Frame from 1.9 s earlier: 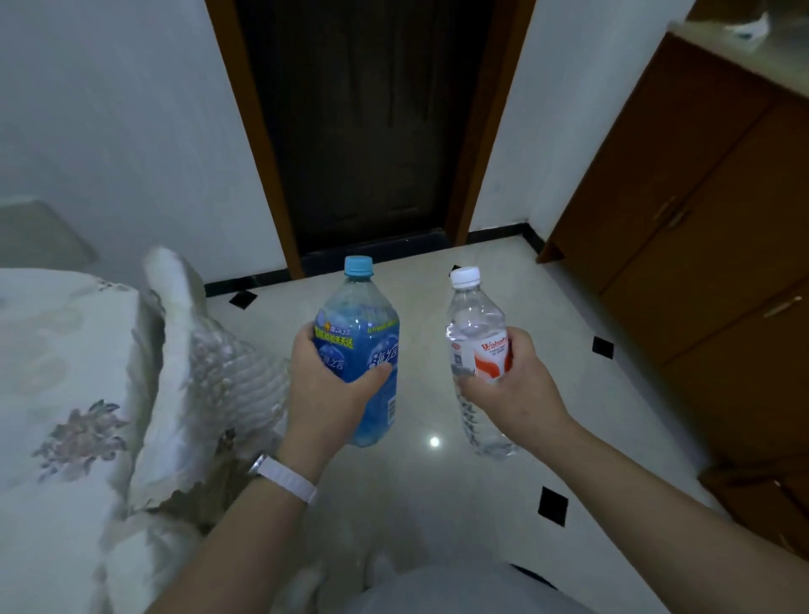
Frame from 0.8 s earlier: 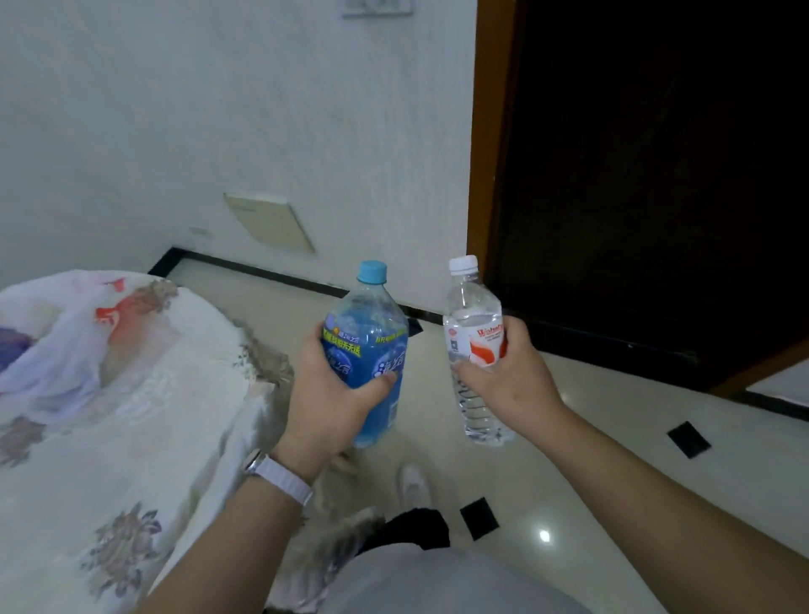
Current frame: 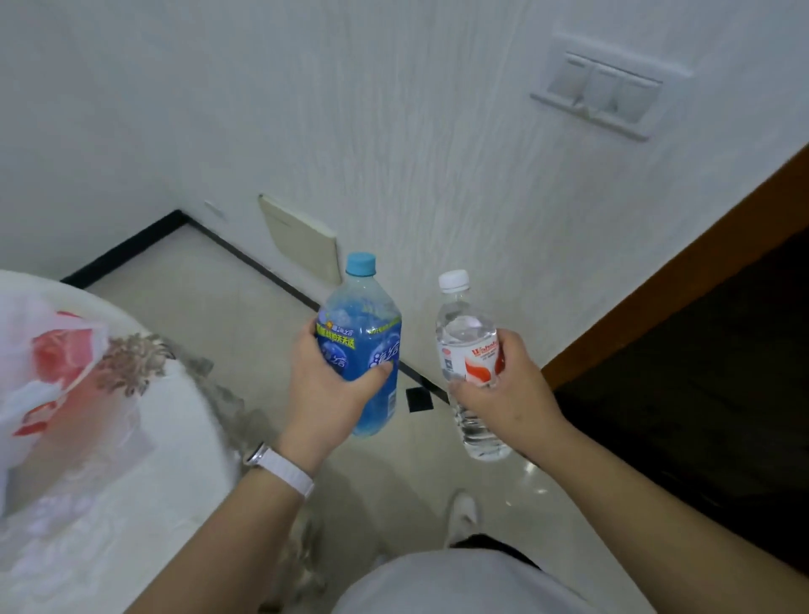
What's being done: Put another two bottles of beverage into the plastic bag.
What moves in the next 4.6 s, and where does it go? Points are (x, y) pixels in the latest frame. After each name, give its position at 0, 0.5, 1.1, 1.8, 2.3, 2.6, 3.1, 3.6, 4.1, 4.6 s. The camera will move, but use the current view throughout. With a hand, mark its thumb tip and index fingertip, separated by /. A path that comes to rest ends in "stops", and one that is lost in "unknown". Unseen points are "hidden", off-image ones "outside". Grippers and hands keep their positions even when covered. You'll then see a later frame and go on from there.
blue drink bottle with teal cap: (360, 342) (280, 230) (31, 257) outside outside outside outside outside stops
clear water bottle with red and white label: (471, 363) (373, 202) (163, 188) outside outside outside outside outside outside outside
white plastic bag with red print: (40, 373) (40, 373) (40, 373) (40, 373) (40, 373) (40, 373) (40, 373) (26, 384) (27, 367) outside
left hand: (391, 366)/(338, 318) (316, 241)/(254, 208) (84, 241)/outside outside outside outside outside outside (10, 289)/(23, 280) outside
right hand: (447, 383)/(475, 338) (356, 230)/(364, 204) (182, 234)/(170, 205) outside outside outside outside outside outside outside

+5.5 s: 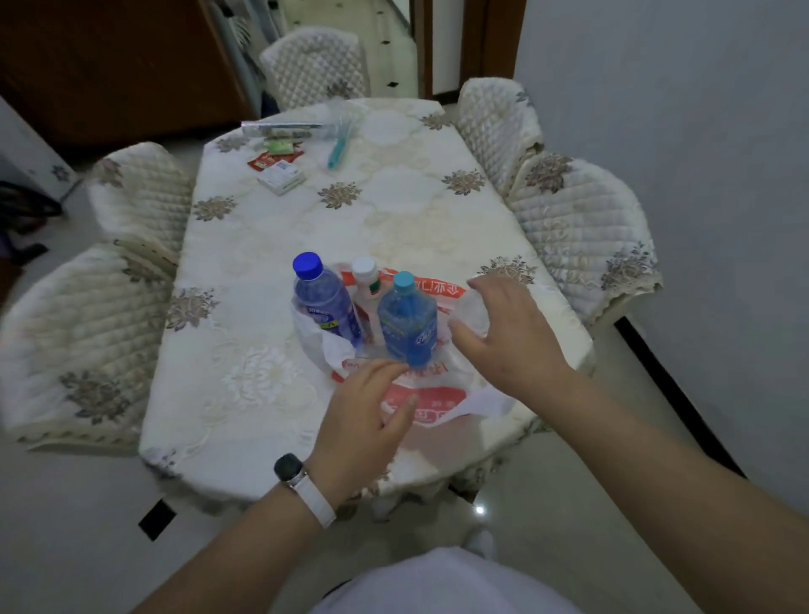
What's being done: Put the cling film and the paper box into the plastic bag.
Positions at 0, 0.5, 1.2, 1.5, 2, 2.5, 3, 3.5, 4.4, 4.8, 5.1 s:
clear water bottle with red and white label: (469, 317) (437, 333) stops
left hand: (413, 395)/(409, 366) (105, 498)/(112, 454) outside outside outside outside outside outside (125, 72)/(138, 66) (179, 66)/(193, 60) (214, 84)/(227, 82)
right hand: (455, 324)/(471, 286) (127, 457)/(153, 397) outside outside outside outside outside (9, 116)/(32, 113) (126, 76)/(145, 74) (187, 80)/(205, 84) (206, 98)/(224, 105)

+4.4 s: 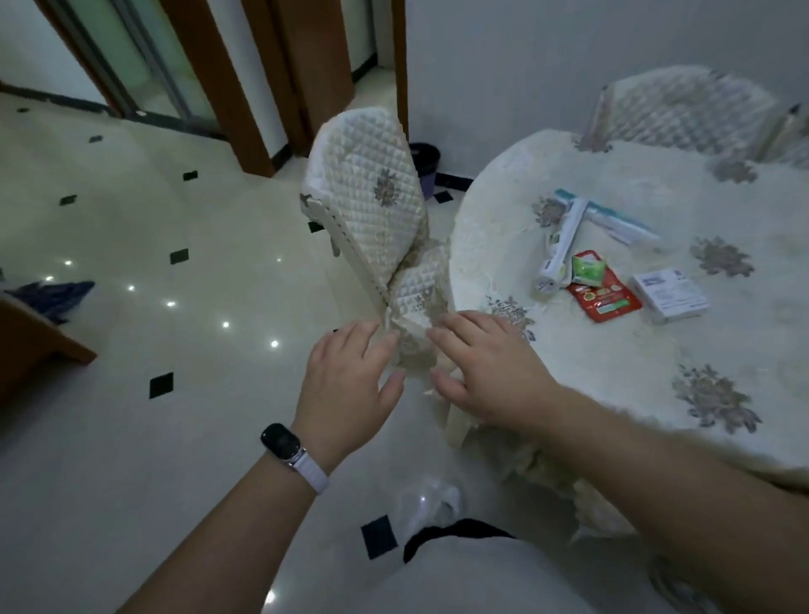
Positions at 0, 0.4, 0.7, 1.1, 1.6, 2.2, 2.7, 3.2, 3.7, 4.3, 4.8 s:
roll of cling film: (562, 244) (562, 244) (562, 244) (562, 244) (568, 242) (565, 231) (556, 216) (589, 272) outside hidden hidden
small white paper box: (670, 294) (670, 294) (670, 294) (670, 294) (665, 289) (660, 296) (630, 270) (644, 344) outside hidden hidden
left hand: (397, 372)/(388, 338) (482, 266)/(479, 241) (544, 251)/(549, 234) (566, 243)/(568, 228) (587, 251)/(565, 239) (564, 248)/(562, 236) (550, 231)/(555, 211) (576, 290)/(598, 269) (785, 608)/outside unknown
right hand: (438, 372)/(437, 336) (518, 278)/(527, 262) (599, 272)/(608, 263) (607, 284)/(626, 281) (657, 287)/(710, 279) (652, 293)/(695, 291) (629, 267)/(646, 276) (644, 337)/(664, 345) outside unknown

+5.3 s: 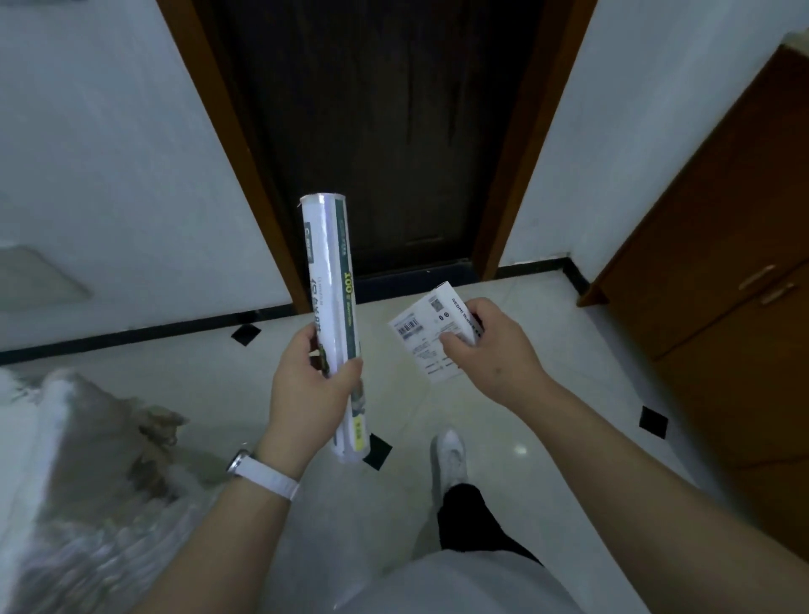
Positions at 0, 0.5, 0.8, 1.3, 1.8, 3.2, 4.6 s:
roll of cling film: (335, 327) (275, 180) (183, 195) outside outside outside outside
small white paper box: (435, 332) (357, 188) (265, 193) (89, 155) outside outside outside
left hand: (358, 357)/(334, 320) (298, 202)/(275, 179) (213, 216)/(182, 205) (19, 181)/outside outside outside outside
right hand: (443, 329)/(453, 316) (364, 174)/(367, 166) (266, 178)/(269, 172) (78, 141)/(79, 133) outside outside outside

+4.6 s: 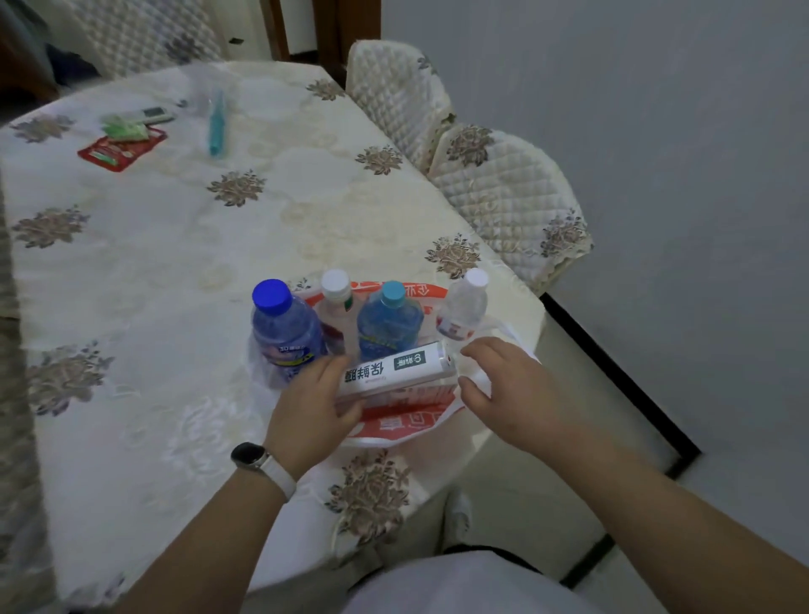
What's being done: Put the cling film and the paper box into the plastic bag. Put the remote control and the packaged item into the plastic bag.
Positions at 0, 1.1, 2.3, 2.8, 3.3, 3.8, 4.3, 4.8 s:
roll of cling film: (383, 373) (393, 425) hidden hidden hidden hidden hidden hidden
left hand: (359, 408)/(353, 360) outside outside unknown
right hand: (462, 381)/(463, 353) outside/(226, 566) outside outside outside outside outside outside

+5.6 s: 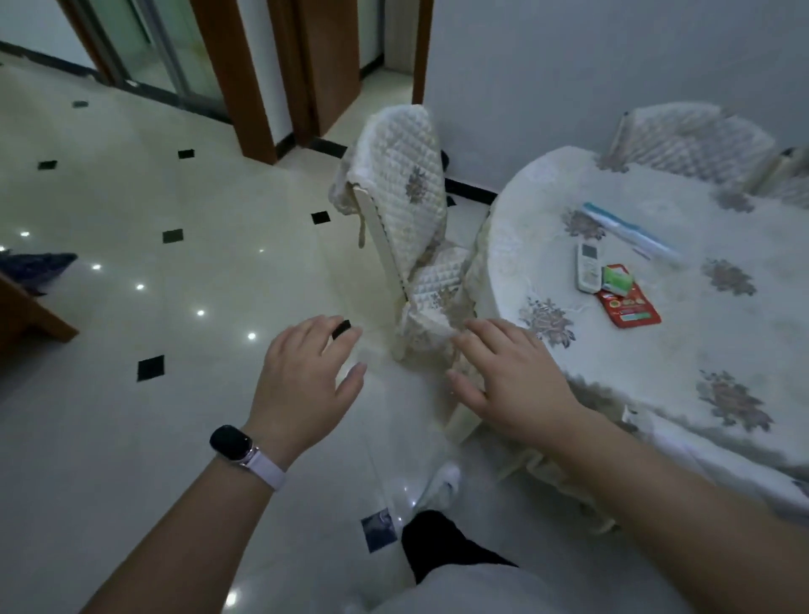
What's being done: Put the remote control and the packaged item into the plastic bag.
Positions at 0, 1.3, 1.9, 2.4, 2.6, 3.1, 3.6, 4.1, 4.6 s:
white remote control: (588, 267) (588, 267) (588, 263) (580, 267) (580, 271) (587, 267) (585, 303) (513, 560) outside
teal and white item in clear packaging: (629, 233) (629, 233) (643, 225) (632, 228) (619, 217) (618, 218) (664, 252) (716, 513) outside
left hand: (356, 363)/(350, 334) (557, 198)/(566, 198) (602, 220)/(617, 208) (597, 222)/(595, 220) (588, 216)/(587, 214) (575, 212)/(581, 209) (599, 240)/(613, 229) (588, 440)/(607, 432) outside
right hand: (454, 373)/(460, 345) (582, 242)/(598, 253) (582, 254)/(600, 266) (576, 259)/(598, 263) (575, 263)/(589, 269) (568, 256)/(580, 264) (568, 277)/(587, 289) (498, 515)/(501, 545) outside

